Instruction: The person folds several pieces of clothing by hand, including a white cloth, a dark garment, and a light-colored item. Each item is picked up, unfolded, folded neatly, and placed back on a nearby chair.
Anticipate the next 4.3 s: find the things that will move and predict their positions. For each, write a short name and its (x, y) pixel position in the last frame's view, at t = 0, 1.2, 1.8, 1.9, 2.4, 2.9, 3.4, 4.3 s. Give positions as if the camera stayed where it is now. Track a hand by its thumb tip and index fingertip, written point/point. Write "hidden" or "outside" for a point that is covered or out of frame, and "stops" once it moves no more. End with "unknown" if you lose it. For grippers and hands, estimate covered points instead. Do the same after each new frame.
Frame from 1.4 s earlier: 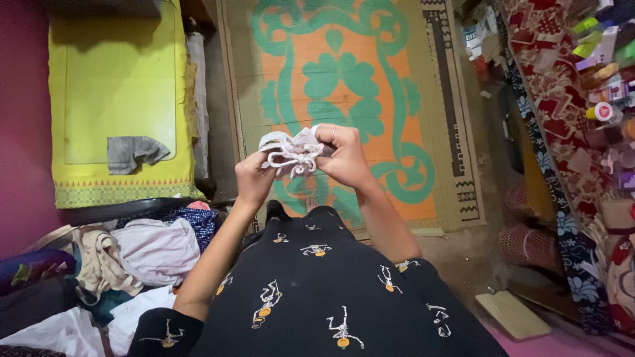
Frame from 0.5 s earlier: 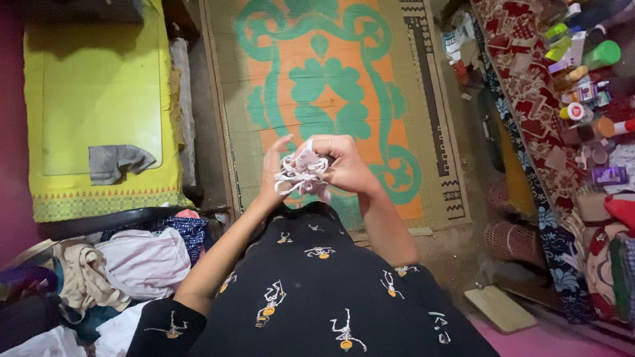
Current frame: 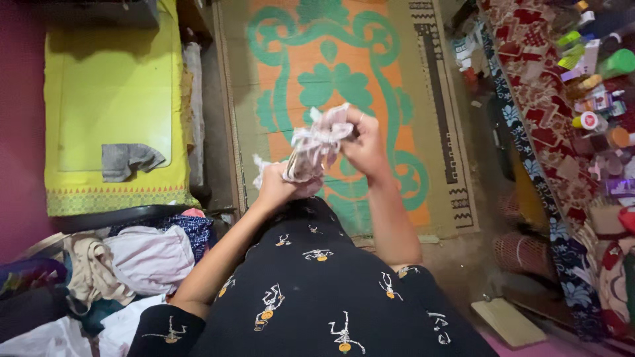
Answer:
white patterned cloth: (310, 154) (264, 170) (296, 172) (303, 166) (277, 195) (280, 197) (257, 200) (153, 331)
left hand: (309, 181)/(305, 171) (242, 130)/(249, 121) (251, 189)/(285, 178) (290, 217)/(283, 177) (274, 180)/(244, 161) (246, 174)/(219, 158) (238, 219)/(243, 207) (150, 337)/(127, 328)
right hand: (325, 135)/(328, 126) (286, 225)/(277, 188) (322, 155)/(299, 138) (329, 123)/(305, 126) (310, 189)/(320, 139) (298, 187)/(283, 169) (269, 193)/(257, 185) (190, 295)/(182, 288)

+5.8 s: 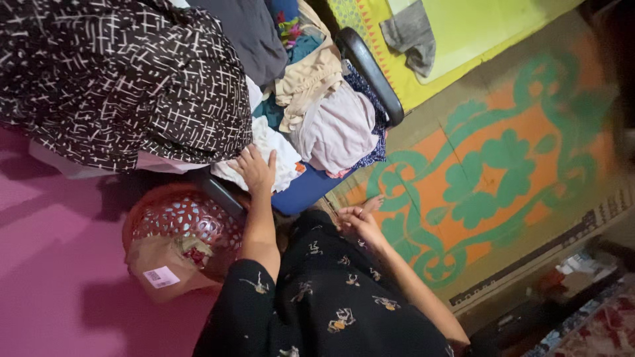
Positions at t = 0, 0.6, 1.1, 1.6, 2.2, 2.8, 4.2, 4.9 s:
left hand: (276, 147)/(247, 138) (380, 175)/(355, 137) (542, 277)/(561, 248) (581, 302)/(588, 287) outside outside outside outside
right hand: (342, 214)/(339, 210) (423, 186)/(428, 174) (531, 268)/(535, 259) (553, 275)/(556, 270) outside outside outside outside

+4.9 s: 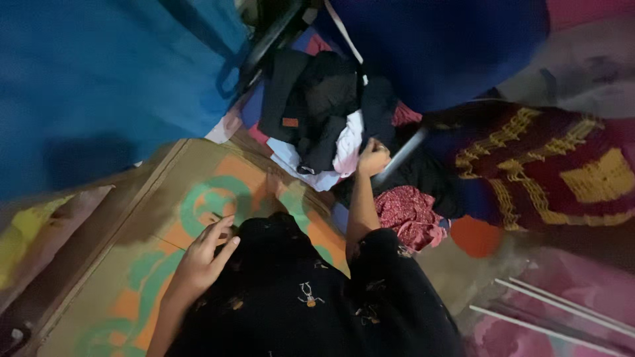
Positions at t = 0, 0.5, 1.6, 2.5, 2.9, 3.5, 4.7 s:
dark navy garment: (377, 114) (334, 114) outside outside outside outside outside
left hand: (236, 240)/(230, 217) (205, 271)/(197, 248) outside outside outside outside outside
right hand: (372, 133)/(377, 136) (334, 120)/(335, 121) outside outside outside outside outside

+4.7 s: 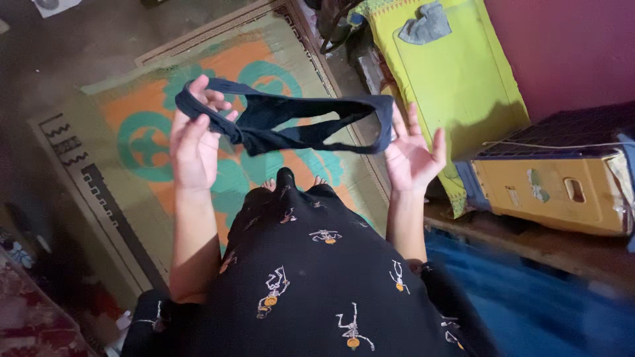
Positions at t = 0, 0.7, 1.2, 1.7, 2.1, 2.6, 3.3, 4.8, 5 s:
dark navy garment: (283, 121) (288, 136) (271, 150) (302, 145) (299, 146) (297, 141) (321, 113) (316, 137) (318, 150)
left hand: (200, 122)/(202, 88) (206, 103)/(210, 83) (270, 110)/(292, 104) (305, 160)/(299, 115) (300, 150)/(298, 118) (281, 133)/(284, 125) (292, 128)/(289, 104) (314, 126)/(319, 122) (320, 129)/(322, 122)
right hand: (439, 131)/(412, 110) (374, 128)/(378, 102) (289, 160)/(292, 154) (310, 145)/(305, 146) (302, 154)/(308, 150) (300, 162)/(304, 152) (373, 96)/(369, 81) (319, 147)/(318, 137) (323, 148)/(324, 140)

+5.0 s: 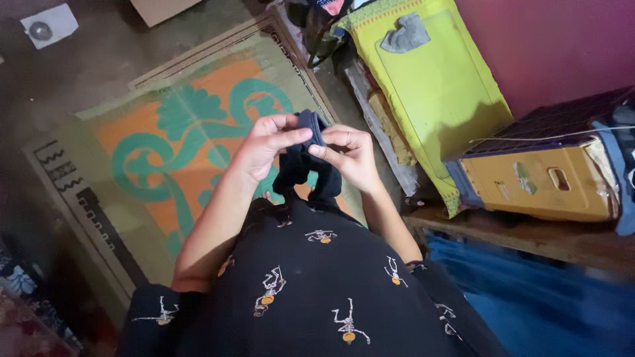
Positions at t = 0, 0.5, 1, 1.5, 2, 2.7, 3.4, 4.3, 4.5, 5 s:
dark navy garment: (306, 154) (312, 157) (315, 137) (309, 131) (313, 138) (298, 128) (289, 145) (314, 146) (309, 150) (310, 151)
left hand: (306, 133)/(308, 127) (317, 159)/(301, 152) (260, 130)/(256, 86) (229, 122)/(206, 77) (226, 114)/(226, 94) (289, 114)/(275, 117) (291, 130)/(290, 116) (308, 134)/(303, 112) (305, 134)/(307, 117) (306, 147)/(305, 135)
right hand: (311, 152)/(311, 143) (317, 155)/(337, 152) (380, 119)/(388, 107) (408, 121)/(417, 110) (391, 115)/(403, 103) (331, 106)/(340, 100) (306, 129)/(304, 119) (322, 138)/(325, 127) (321, 144)/(323, 134) (333, 137)/(331, 124)

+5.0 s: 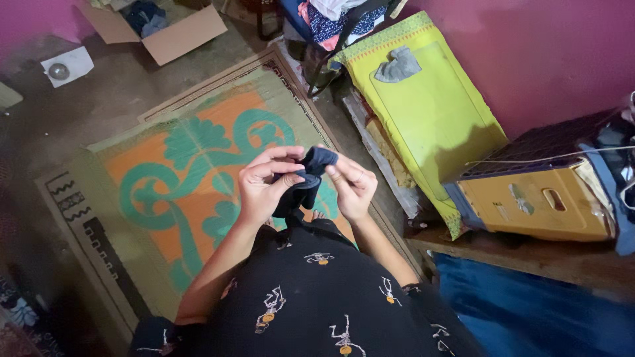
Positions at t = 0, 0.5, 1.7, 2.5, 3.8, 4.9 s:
dark navy garment: (306, 180) (300, 183) (294, 182) (283, 162) (264, 173) (256, 202)
left hand: (302, 177)/(301, 167) (299, 172)/(296, 165) (303, 168)/(300, 156) (284, 139)/(278, 113) (250, 149)/(239, 129) (226, 195)/(221, 172)
right hand: (327, 167)/(325, 155) (312, 182)/(310, 168) (303, 182)/(323, 154) (289, 188)/(286, 161) (307, 221)/(298, 224) (281, 228)/(278, 213)

